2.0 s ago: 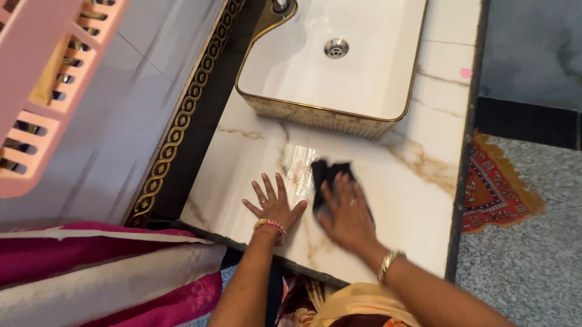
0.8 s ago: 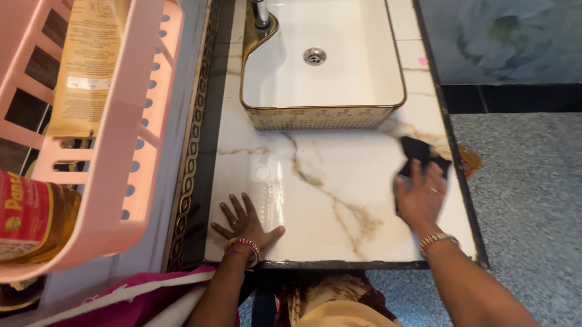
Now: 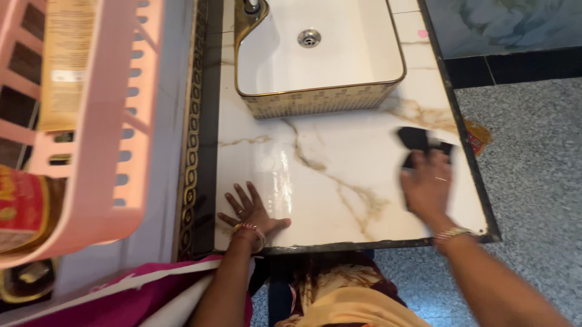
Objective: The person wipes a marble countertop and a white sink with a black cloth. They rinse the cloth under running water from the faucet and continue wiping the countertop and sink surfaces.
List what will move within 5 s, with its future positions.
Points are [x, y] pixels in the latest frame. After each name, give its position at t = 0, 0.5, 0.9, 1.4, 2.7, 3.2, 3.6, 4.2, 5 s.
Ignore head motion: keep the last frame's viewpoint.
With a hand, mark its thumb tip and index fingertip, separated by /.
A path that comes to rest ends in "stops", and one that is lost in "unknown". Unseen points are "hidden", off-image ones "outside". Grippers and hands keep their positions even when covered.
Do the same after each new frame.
black and grey cloth: [424, 159] [302, 218] [215, 226] [301, 139] [369, 182] [402, 177] [403, 188] [551, 233] outside
left hand: [291, 224]/[247, 181] [222, 188]/[222, 180] [183, 234]/[200, 211] [279, 176]/[269, 167] [362, 208]/[352, 195] [354, 193]/[350, 192] [393, 207]/[379, 200] [549, 235]/[542, 197] outside
right hand: [402, 173]/[417, 150] [320, 243]/[298, 240] [225, 258]/[211, 243] [295, 165]/[291, 140] [350, 193]/[364, 172] [406, 210]/[416, 186] [409, 219]/[407, 206] outside/[544, 206] outside

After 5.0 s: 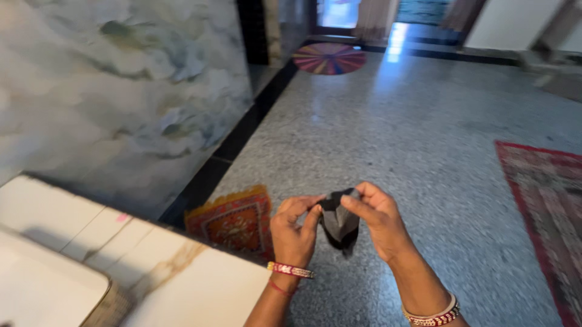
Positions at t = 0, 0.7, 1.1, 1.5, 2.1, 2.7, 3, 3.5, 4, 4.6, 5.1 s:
black and grey cloth: [339, 221] [348, 209] [340, 206] [307, 215] [193, 249] [200, 276] [189, 293] [228, 257] [186, 241] [77, 225] [41, 207]
left hand: [319, 206]/[321, 197] [327, 194]/[333, 208] [326, 198]/[317, 178] [290, 216]/[284, 204] [178, 276]/[168, 267] outside outside outside [193, 267]/[157, 265] [180, 252]/[144, 251] [171, 261]/[156, 260]
right hand: [347, 199]/[350, 202] [363, 190]/[368, 186] [356, 178]/[352, 183] [330, 183]/[327, 186] [221, 234]/[211, 221] [200, 301]/[189, 276] [208, 322]/[188, 301] [247, 282]/[225, 264] [191, 258]/[186, 245] [76, 236]/[71, 232] [34, 221]/[26, 214]

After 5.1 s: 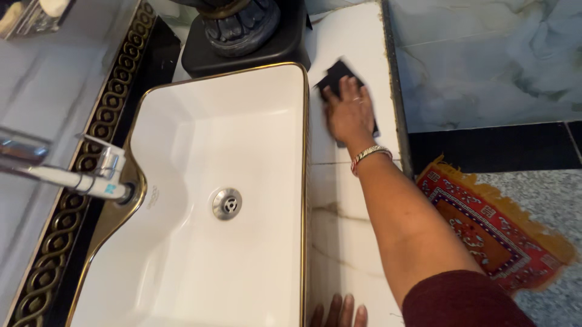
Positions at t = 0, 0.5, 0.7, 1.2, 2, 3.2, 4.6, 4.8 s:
black and grey cloth: [344, 95] [345, 301] outside outside outside outside [340, 156] [371, 105]
left hand: [367, 326]/[359, 307] outside outside outside outside outside outside/[251, 313] outside/[242, 305]
right hand: [326, 108]/[328, 90] outside/[316, 307] outside outside outside outside [329, 171]/[337, 144] [350, 121]/[359, 98]

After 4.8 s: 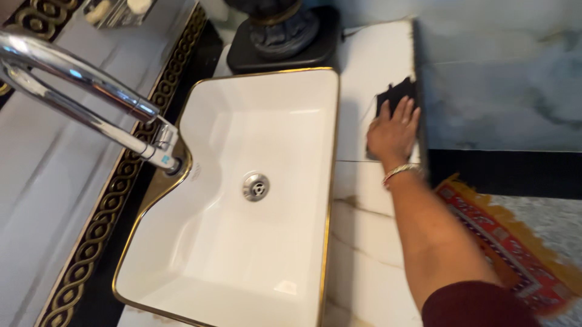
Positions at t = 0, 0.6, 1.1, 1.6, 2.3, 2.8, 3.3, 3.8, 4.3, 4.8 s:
black and grey cloth: [395, 109] [346, 234] outside outside outside outside outside outside outside outside
left hand: [279, 322]/[261, 285] outside/[265, 313] outside outside outside outside outside outside outside outside
right hand: [373, 123]/[384, 103] [339, 266]/[336, 239] outside outside outside outside outside outside outside outside

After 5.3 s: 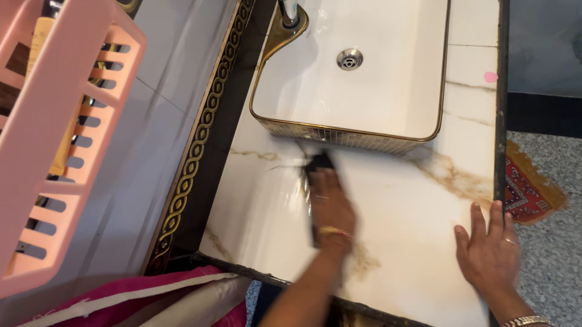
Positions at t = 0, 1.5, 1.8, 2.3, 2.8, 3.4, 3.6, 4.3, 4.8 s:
black and grey cloth: [319, 182] [267, 185] [273, 185] [282, 181] [362, 208] [292, 185] [379, 220] [240, 226] [241, 162]
left hand: [349, 200]/[331, 174] [299, 195]/[274, 174] [312, 198]/[287, 175] [302, 198]/[290, 175] [386, 230]/[374, 199] [330, 205]/[309, 182] [394, 245]/[378, 206] [269, 222]/[231, 221] [270, 157]/[235, 154]
right hand: [458, 229]/[477, 205] [375, 228]/[384, 197] [423, 216]/[452, 194] [443, 237]/[446, 203] [431, 229]/[487, 198] [444, 239]/[447, 201] [421, 233]/[448, 202] [393, 233]/[401, 208] [389, 226]/[397, 201]

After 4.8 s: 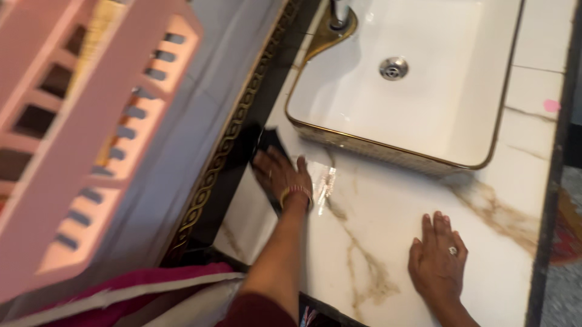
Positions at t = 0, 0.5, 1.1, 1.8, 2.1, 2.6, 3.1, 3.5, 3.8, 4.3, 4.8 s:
black and grey cloth: [270, 159] [412, 198] [275, 170] [319, 185] [263, 186] [420, 220] [273, 161] [449, 210] [430, 197] [255, 198] [440, 224]
left hand: [299, 157]/[265, 150] [437, 214]/[430, 189] [290, 179]/[280, 159] [321, 211]/[327, 188] [285, 198]/[265, 181] [413, 244]/[430, 219] [293, 175]/[275, 158] [457, 237]/[462, 204] [413, 226]/[430, 199] [287, 199]/[255, 189] [441, 259]/[456, 223]
right hand: [416, 242]/[427, 217] [429, 240]/[451, 215] [434, 239]/[452, 216] [445, 242]/[449, 227] [442, 241]/[453, 225] [445, 240]/[457, 224] [437, 233]/[456, 218] [478, 240]/[482, 222] [483, 263]/[489, 247] [438, 265]/[447, 248] [460, 269]/[470, 253]

